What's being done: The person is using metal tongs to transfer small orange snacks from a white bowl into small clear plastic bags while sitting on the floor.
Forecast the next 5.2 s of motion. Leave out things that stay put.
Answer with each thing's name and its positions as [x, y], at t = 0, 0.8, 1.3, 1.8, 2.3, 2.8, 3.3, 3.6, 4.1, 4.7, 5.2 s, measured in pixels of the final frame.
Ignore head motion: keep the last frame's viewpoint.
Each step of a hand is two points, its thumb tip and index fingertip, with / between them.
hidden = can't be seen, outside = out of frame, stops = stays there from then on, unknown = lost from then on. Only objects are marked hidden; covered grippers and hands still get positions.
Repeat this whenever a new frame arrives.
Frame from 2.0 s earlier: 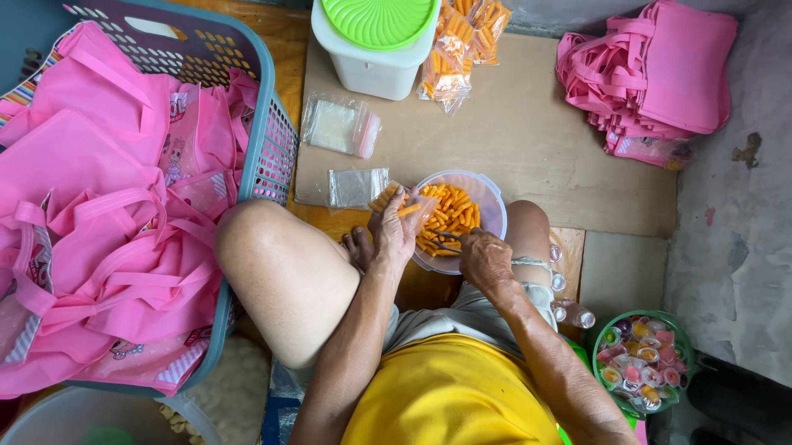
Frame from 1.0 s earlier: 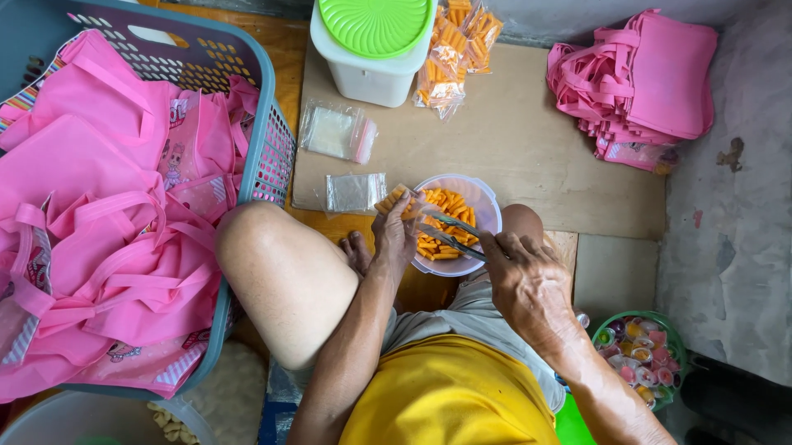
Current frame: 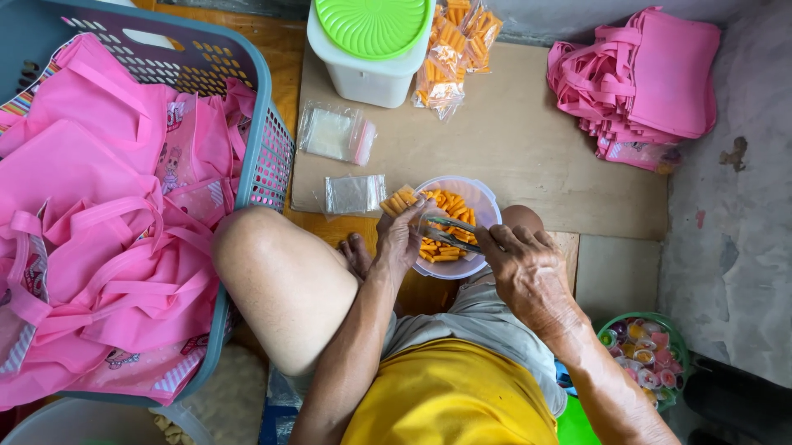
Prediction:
metal tongs: [455, 234] [458, 249] [469, 248] [446, 230] [452, 236] [465, 244] [460, 236] [473, 236] [437, 234] [468, 239] [464, 234]
left hand: [426, 203]/[413, 197] [397, 194]/[398, 194] [401, 198]/[402, 200] [413, 198]/[407, 200] [409, 198]/[405, 200] [410, 198]/[405, 199] [421, 199]/[415, 201] [399, 194]/[398, 196] [383, 187]/[391, 191] [365, 187]/[394, 186] [419, 199]/[414, 198]
right hand: [491, 249]/[479, 238] [481, 259]/[475, 253] [508, 256]/[492, 255] [485, 247]/[471, 236] [481, 260]/[475, 239] [498, 267]/[491, 248] [486, 256]/[482, 240] [498, 263]/[497, 240] [456, 249]/[455, 245] [498, 254]/[489, 245] [509, 249]/[496, 243]

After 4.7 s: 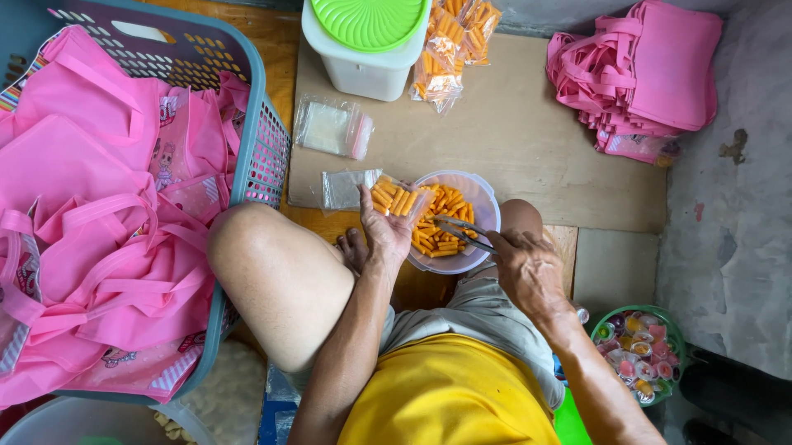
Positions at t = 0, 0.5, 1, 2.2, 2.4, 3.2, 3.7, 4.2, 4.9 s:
metal tongs: [467, 234] [462, 228] [454, 224] [448, 252] stops
small clear plastic snack bag: [398, 199] [406, 200] [401, 195] [435, 211] [464, 261] [460, 250] [453, 254] [453, 255] [454, 262]
left hand: [362, 181]/[391, 181] [417, 193]/[411, 192] [409, 190]/[405, 191] [369, 204]/[406, 188] [442, 231]/[457, 212] [460, 234]/[451, 209] [466, 243]/[451, 210] [455, 238]/[442, 213] [451, 235]/[448, 224]
right hand: [496, 249]/[488, 239] [508, 244]/[494, 238] [495, 243]/[485, 230] [468, 216]/[473, 213] [481, 232]/[475, 222] [484, 236]/[497, 226] [468, 242]/[483, 235] [472, 243]/[491, 236] [469, 246]/[482, 242]

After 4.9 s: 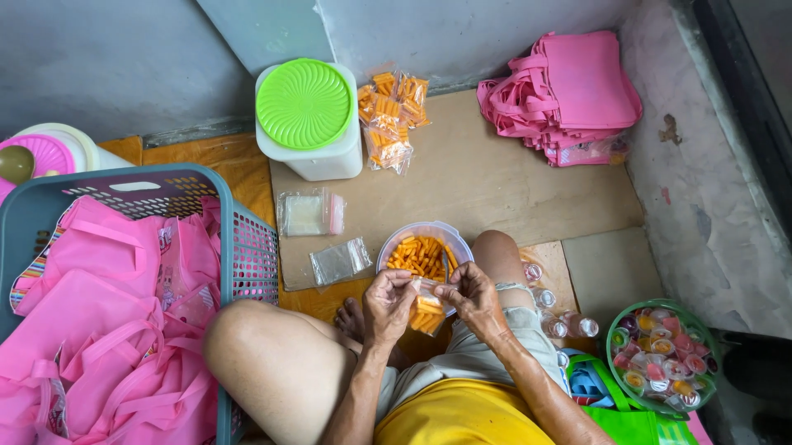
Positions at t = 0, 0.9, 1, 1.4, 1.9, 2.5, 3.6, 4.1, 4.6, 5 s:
metal tongs: [424, 299] [424, 299] [424, 299] [424, 287] [423, 276] [429, 263] [426, 273] [426, 274] [419, 279] [420, 268]
small clear plastic snack bag: [427, 308] [431, 254] [411, 164] hidden hidden hidden hidden hidden hidden hidden
small clear plastic snack bag: hidden hidden hidden hidden hidden [343, 257] [338, 255] [338, 253] [333, 249] [347, 205]
left hand: [416, 283]/[412, 275] [378, 266]/[365, 252] [372, 268]/[361, 253] [274, 278]/[261, 256] [350, 268]/[339, 260] [363, 277]/[351, 254] [334, 259]/[332, 262] [347, 266]/[344, 268] [324, 249]/[325, 244] [340, 218]/[352, 222]
right hand: [438, 289]/[450, 282] [437, 236]/[437, 236] [433, 171]/[437, 175] [415, 300]/[438, 273] [413, 300]/[432, 292] [447, 286]/[446, 261] [454, 297]/[450, 283] [454, 300]/[449, 283] [440, 297]/[426, 290] [447, 293]/[419, 274]

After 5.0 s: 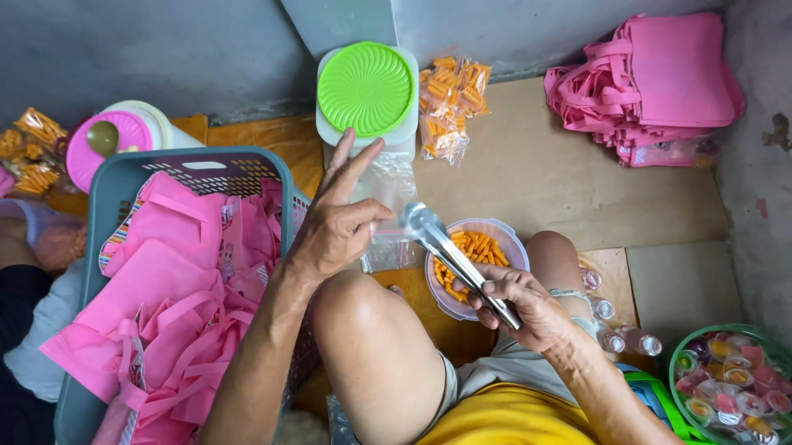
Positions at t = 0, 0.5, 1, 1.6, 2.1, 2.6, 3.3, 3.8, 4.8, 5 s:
metal tongs: [458, 263] [496, 294] [489, 311] [464, 288] [488, 295] [488, 263] [467, 286] [491, 276] [472, 302] [469, 294]
small clear plastic snack bag: [386, 198] [409, 241] [399, 257] [436, 271] [375, 266] [383, 262] [396, 263] [395, 260] [405, 259] [405, 261]
left hand: [378, 211]/[391, 216] [446, 272]/[431, 241] [417, 262]/[416, 258] [469, 279]/[451, 270] [391, 249]/[387, 250] [400, 248]/[399, 249] [414, 250]/[411, 242] [409, 253]/[403, 243] [424, 252]/[425, 244] [423, 254]/[424, 245]
right hand: [485, 291]/[456, 268] [534, 322]/[512, 292] [523, 344]/[502, 314] [482, 316]/[474, 282] [514, 321]/[505, 292] [508, 281]/[508, 277] [489, 307]/[488, 288] [512, 295]/[517, 291] [501, 320]/[494, 295] [496, 316]/[493, 289]

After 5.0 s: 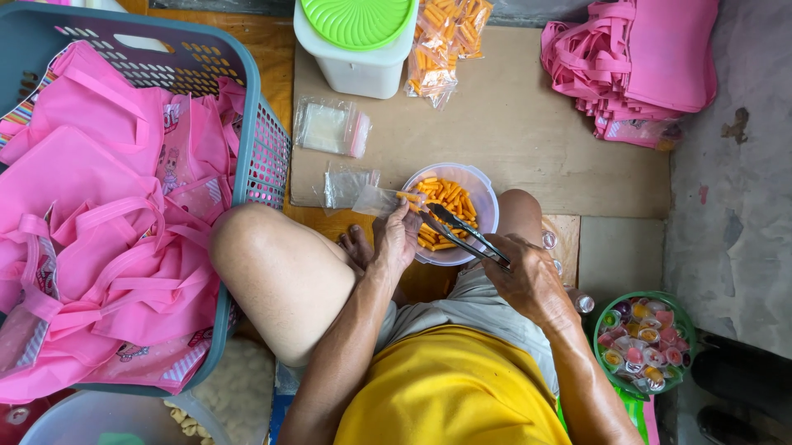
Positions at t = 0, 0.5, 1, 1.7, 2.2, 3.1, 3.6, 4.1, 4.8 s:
metal tongs: [464, 235] [485, 220] [461, 222] [468, 222] [489, 234] [470, 233] [484, 231] [470, 230] [465, 225]
right hand: [480, 264]/[480, 239] [496, 247]/[497, 229] [475, 242]/[477, 238] [475, 246]/[482, 239] [501, 257]/[501, 244] [503, 264]/[501, 246] [497, 256]/[504, 230] [471, 246]/[471, 246] [493, 256]/[489, 235]

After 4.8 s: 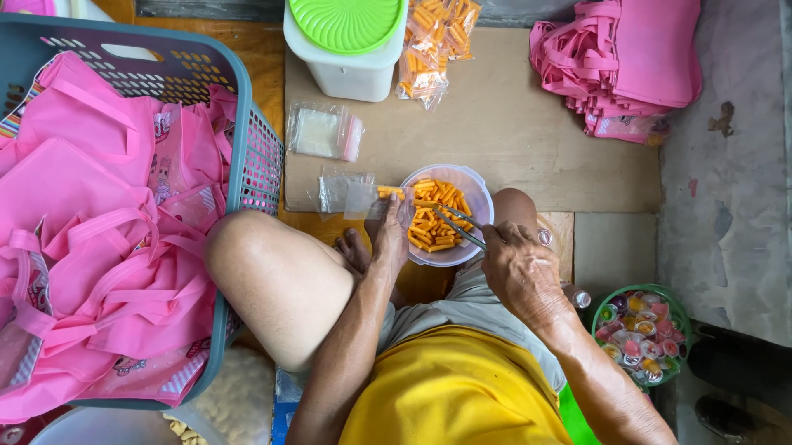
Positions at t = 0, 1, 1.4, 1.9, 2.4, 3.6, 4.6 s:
metal tongs: [462, 225] [457, 229] [461, 226] [443, 240] [462, 224] [455, 241] [450, 236]
small clear plastic snack bag: [377, 200] [386, 195] [380, 194] [374, 195] [383, 192] [405, 204] [396, 209]
left hand: [404, 190]/[401, 194] [408, 190]/[410, 191] [391, 193]/[396, 191] [391, 189]/[386, 194] [403, 191]/[401, 196] [383, 183]/[394, 174] [376, 195]/[382, 186]
right hand: [491, 255]/[485, 235] [472, 256]/[472, 234] [473, 251]/[474, 229] [461, 249]/[468, 245] [494, 253]/[489, 240] [476, 271]/[470, 246] [466, 248]/[463, 241]

